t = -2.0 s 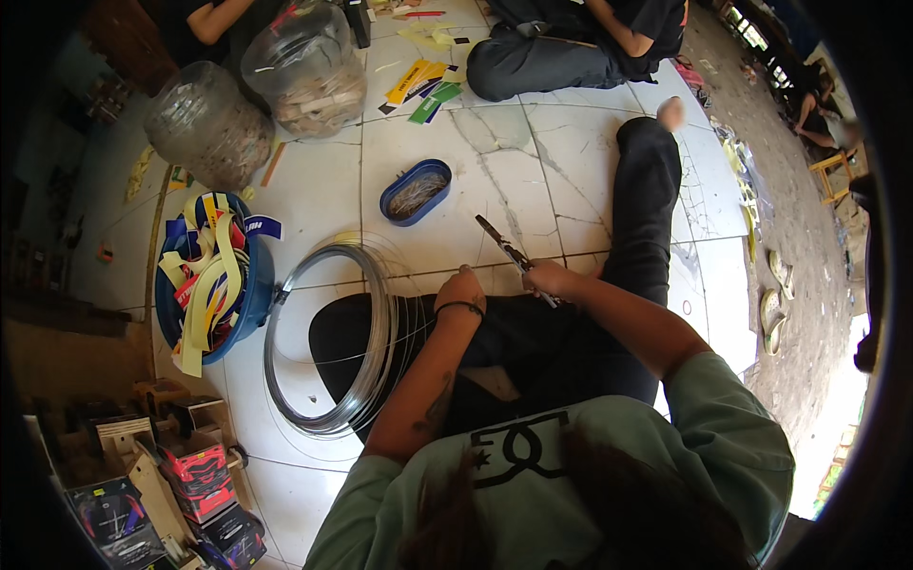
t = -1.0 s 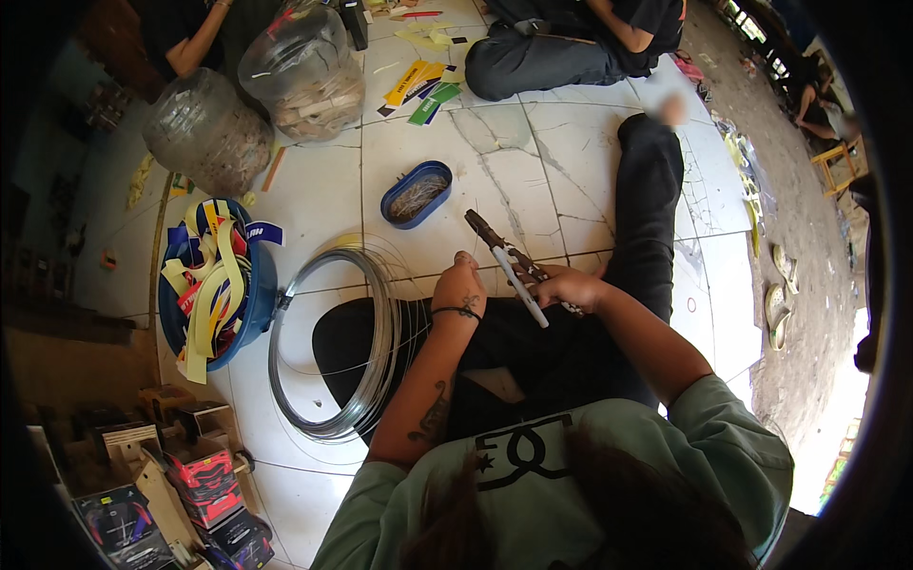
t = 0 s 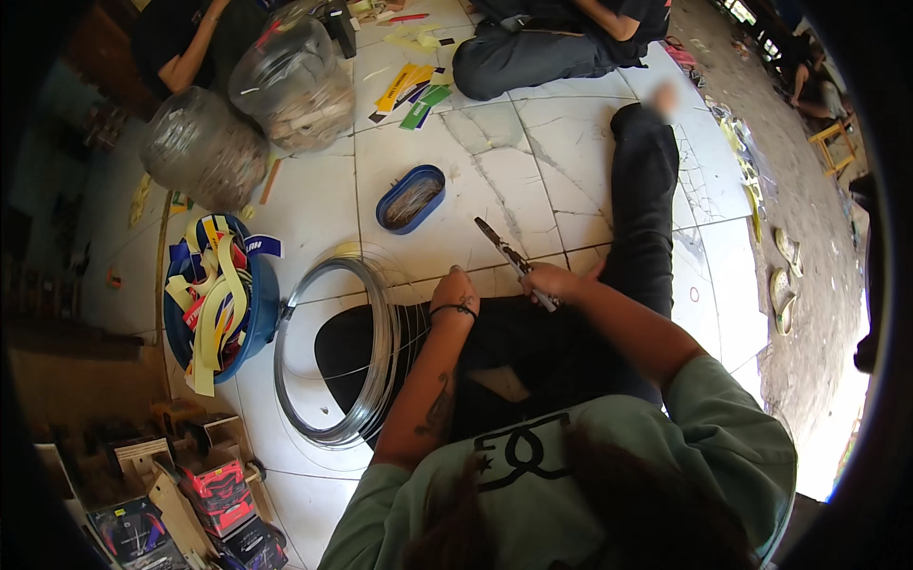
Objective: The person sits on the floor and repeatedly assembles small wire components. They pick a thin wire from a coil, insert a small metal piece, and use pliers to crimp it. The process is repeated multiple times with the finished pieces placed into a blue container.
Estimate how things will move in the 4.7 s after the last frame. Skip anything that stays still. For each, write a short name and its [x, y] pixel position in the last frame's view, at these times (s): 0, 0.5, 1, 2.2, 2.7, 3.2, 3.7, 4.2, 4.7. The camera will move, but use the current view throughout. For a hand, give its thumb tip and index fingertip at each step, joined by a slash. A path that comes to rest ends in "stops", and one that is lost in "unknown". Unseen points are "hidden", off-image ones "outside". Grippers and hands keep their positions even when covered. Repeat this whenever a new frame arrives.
thin wire strand: [459, 264] [452, 264] [460, 272] [475, 268] [480, 261] [448, 274] [230, 525] [246, 514] [355, 241]
left hand: [463, 277]/[462, 278] [458, 276]/[455, 281] [465, 286]/[465, 290] [483, 284]/[478, 282] [484, 282]/[480, 281] [453, 299]/[447, 289] [234, 542]/[249, 526] [256, 542]/[245, 519] [324, 468]/[340, 466]
right hand: [524, 290]/[521, 289] [526, 267]/[520, 235] [576, 153]/[597, 145] [512, 200]/[514, 201] [505, 199]/[513, 191] [409, 197]/[411, 191] [356, 210]/[364, 203] [351, 248]/[357, 237] [351, 248]/[360, 237]

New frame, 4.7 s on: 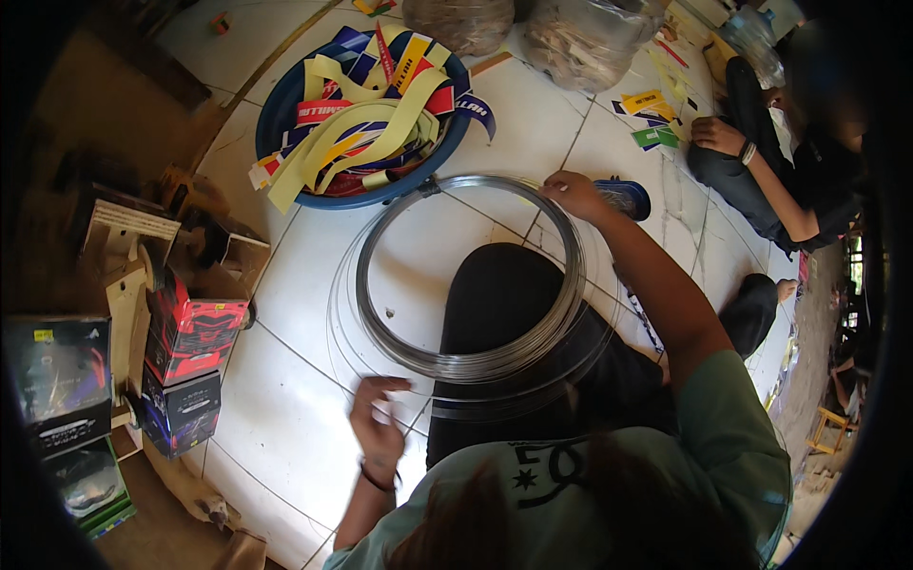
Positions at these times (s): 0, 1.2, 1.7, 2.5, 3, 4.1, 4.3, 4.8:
thin wire strand: [545, 188] [574, 192] [556, 205] [735, 301] [774, 370] [702, 311] [622, 394] [666, 382]
left hand: [386, 393]/[397, 396] [342, 245]/[348, 249] [356, 228]/[363, 229] [436, 273]/[428, 245] [599, 491]/[602, 470] [324, 453]/[317, 442] [509, 469]/[500, 440] [461, 491]/[462, 482]
right hand: [540, 192]/[547, 188] [572, 185]/[571, 191] [559, 207]/[557, 203] [736, 291]/[731, 295] [782, 359]/[777, 358] [716, 299]/[708, 294] [635, 374]/[627, 372] [730, 315]/[719, 325]

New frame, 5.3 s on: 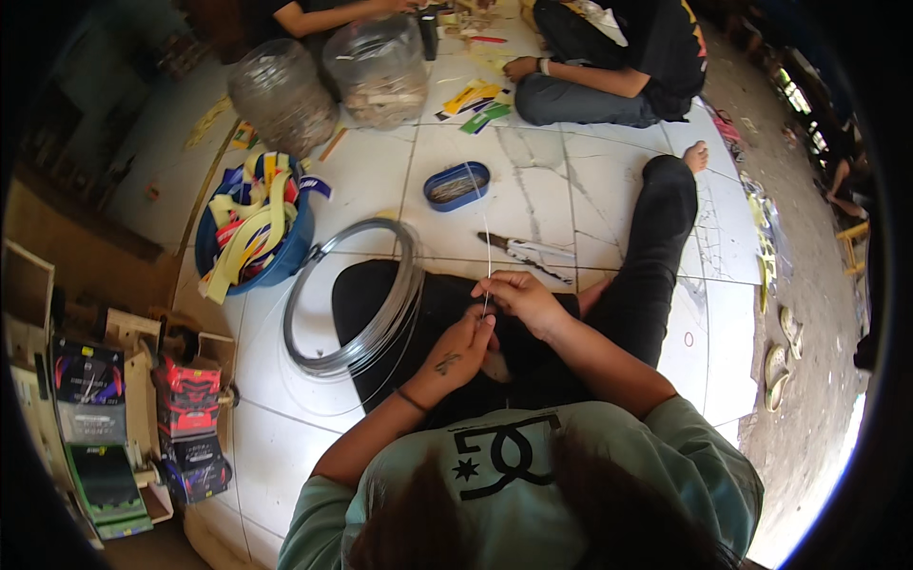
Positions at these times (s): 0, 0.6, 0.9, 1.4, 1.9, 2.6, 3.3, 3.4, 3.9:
metal pliers with white handle: [521, 252] [521, 252] [521, 252] [518, 257] [538, 246] [554, 238] [549, 240] [545, 244] [535, 243]
thin wire strand: [488, 289] [506, 262] [498, 265] [476, 241] [462, 248] [420, 250] [495, 249] stops
left hand: [489, 323]/[490, 319] [510, 279]/[513, 289] [503, 275]/[506, 279] [481, 244]/[489, 242] [460, 239]/[469, 241] [414, 235]/[422, 236] [498, 243]/[509, 244] stops
right hand: [486, 282]/[477, 296] [504, 243]/[495, 246] [494, 255]/[486, 259] [545, 284]/[544, 251] [545, 270]/[544, 269] [560, 284]/[558, 273] [570, 292]/[556, 275] [568, 293]/[554, 280] [566, 284]/[557, 276]

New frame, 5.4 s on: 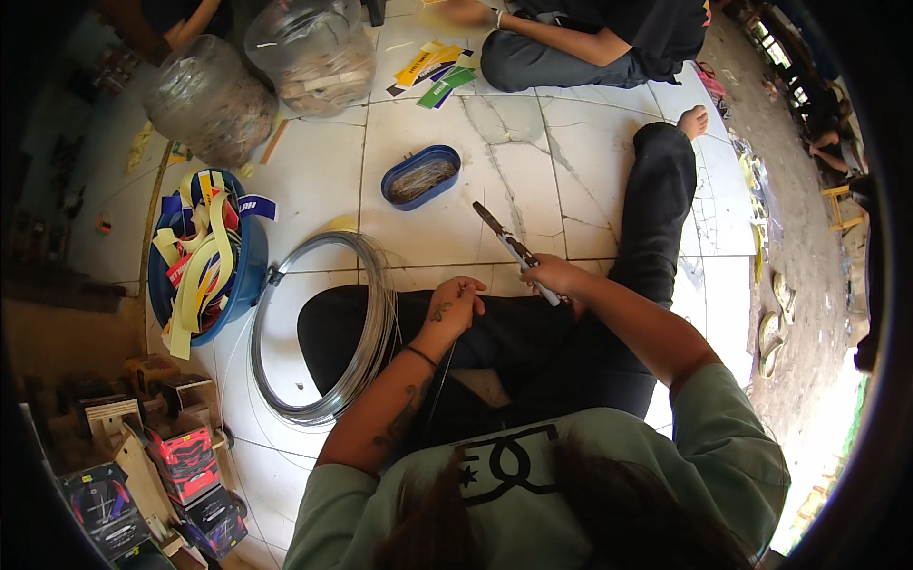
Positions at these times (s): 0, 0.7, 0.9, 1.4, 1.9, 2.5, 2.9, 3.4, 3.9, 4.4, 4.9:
metal pliers with white handle: [515, 249] [508, 255] [513, 252] [513, 258] [512, 254] [520, 245] [518, 243] [524, 249] [523, 241] [519, 248] [536, 236]
thin wire strand: [474, 281] [471, 278] [471, 273] [473, 264] [473, 262] [477, 272] [483, 267] [481, 252] [481, 253] [483, 272] [480, 261]
left hand: [472, 283]/[481, 289] [468, 282]/[478, 290] [467, 278]/[478, 282] [471, 267]/[483, 268] [475, 266]/[486, 266] [473, 273]/[484, 281] [479, 271]/[488, 278] [479, 255]/[492, 261] [482, 256]/[493, 262] [478, 277]/[487, 287] [478, 267]/[487, 276]
right hand: [518, 277]/[526, 278] [517, 288]/[525, 289] [530, 288]/[523, 283] [549, 300]/[525, 285] [543, 298]/[520, 283] [536, 279]/[535, 277] [534, 276]/[533, 281] [554, 289]/[538, 278] [551, 278]/[529, 266] [532, 280]/[534, 281] [550, 268]/[540, 254]

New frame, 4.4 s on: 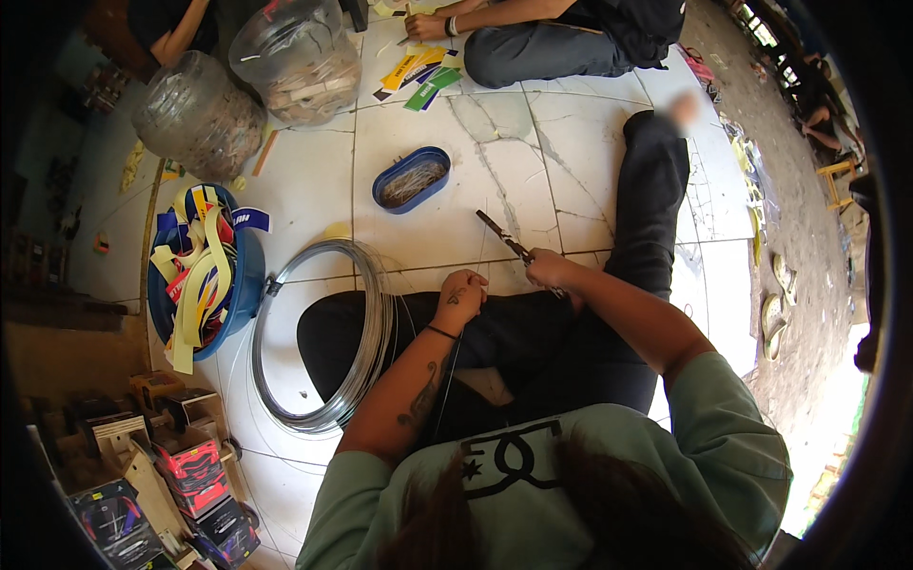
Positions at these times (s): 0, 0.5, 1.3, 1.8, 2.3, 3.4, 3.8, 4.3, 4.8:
metal pliers with white handle: [514, 245] [530, 232] [516, 246] [514, 247] [512, 241] [513, 250] [512, 244] [523, 248] [517, 250]
left hand: [474, 276]/[484, 286] [473, 267]/[483, 275] [475, 256]/[487, 263] [476, 261]/[487, 269] [476, 271]/[485, 280] [477, 258]/[487, 267] [481, 277]/[488, 289] [475, 262]/[485, 270] [481, 262]/[490, 271]
right hand: [528, 276]/[531, 277] [546, 263]/[535, 250] [553, 282]/[534, 273] [536, 279]/[533, 275] [529, 276]/[529, 274] [538, 286]/[530, 281] [527, 277]/[532, 272] [552, 283]/[530, 271] [551, 288]/[533, 280]

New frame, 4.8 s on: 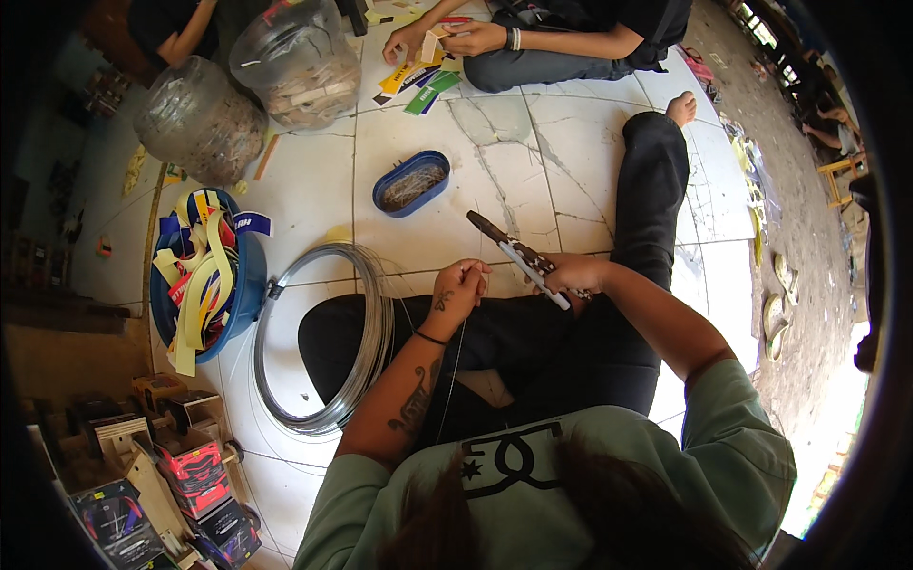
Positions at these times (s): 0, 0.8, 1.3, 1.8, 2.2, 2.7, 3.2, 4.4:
right hand: [550, 290]/[533, 283] [535, 278]/[536, 274] [556, 292]/[536, 279] [549, 293]/[530, 280] [536, 280]/[535, 274] [535, 273]/[541, 276] [560, 288]/[535, 273] [537, 284]/[538, 282]

